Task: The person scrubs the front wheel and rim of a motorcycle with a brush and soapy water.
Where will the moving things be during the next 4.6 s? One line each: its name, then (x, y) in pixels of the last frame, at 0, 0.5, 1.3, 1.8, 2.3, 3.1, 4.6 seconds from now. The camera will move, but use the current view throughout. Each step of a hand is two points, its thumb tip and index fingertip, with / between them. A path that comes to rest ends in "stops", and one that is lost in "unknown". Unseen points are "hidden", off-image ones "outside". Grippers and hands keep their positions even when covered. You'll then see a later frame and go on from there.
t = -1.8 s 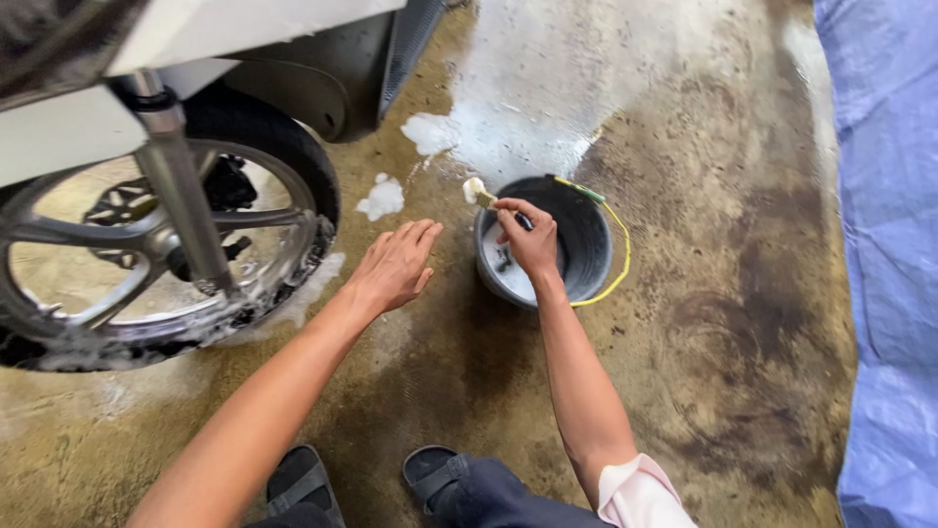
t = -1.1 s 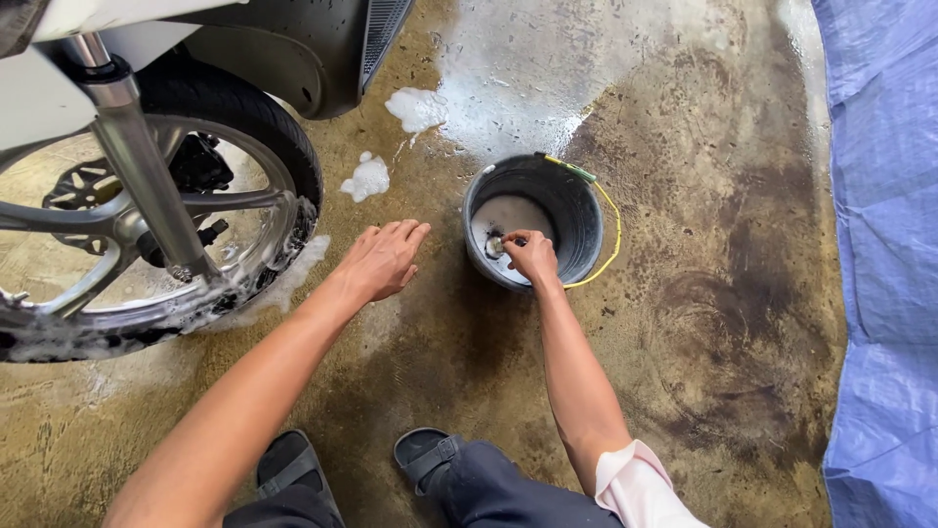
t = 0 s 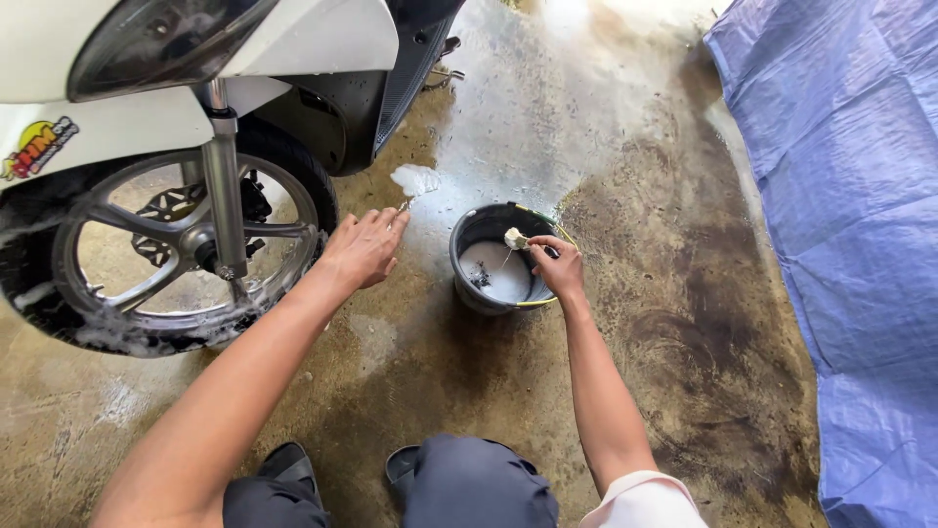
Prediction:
small cleaning brush with black handle: (531, 243) (539, 261) (499, 159) (434, 176) (363, 186) (370, 169) (347, 190)
left hand: (390, 259)/(400, 214) (363, 278)/(372, 225) (293, 241)/(279, 207) (291, 260)/(258, 241) (290, 246)/(253, 219) (281, 232)/(236, 212) (288, 246)/(247, 212)
right hand: (531, 251)/(527, 243) (535, 267)/(532, 258) (504, 170)/(496, 163) (440, 190)/(438, 186) (370, 194)/(369, 197) (384, 173)/(375, 166) (343, 191)/(342, 189)

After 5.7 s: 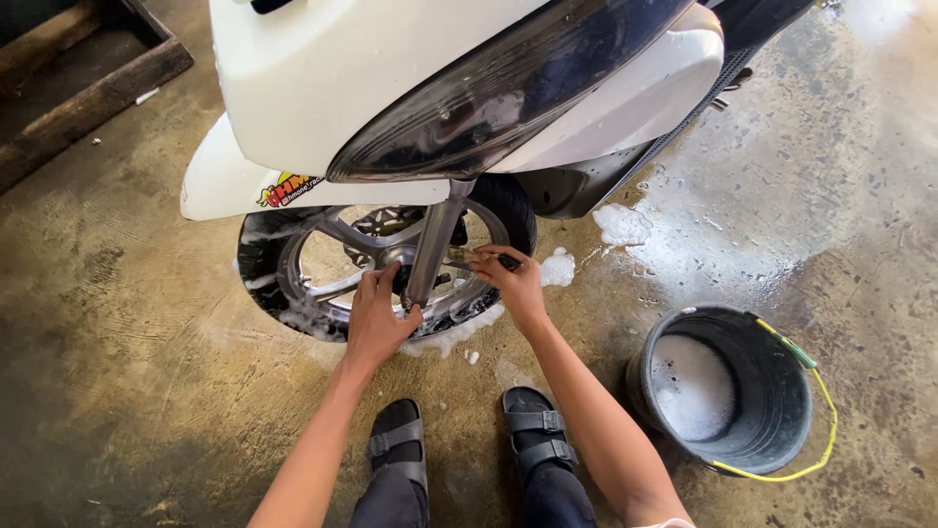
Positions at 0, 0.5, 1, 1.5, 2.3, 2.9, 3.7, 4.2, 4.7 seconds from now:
right hand: (483, 256)/(477, 251) (483, 268)/(476, 255) (472, 277)/(459, 265) (469, 277)/(456, 268) (475, 275)/(464, 267) (482, 270)/(468, 262) (473, 281)/(465, 273) (476, 275)/(464, 270) (477, 273)/(467, 268)

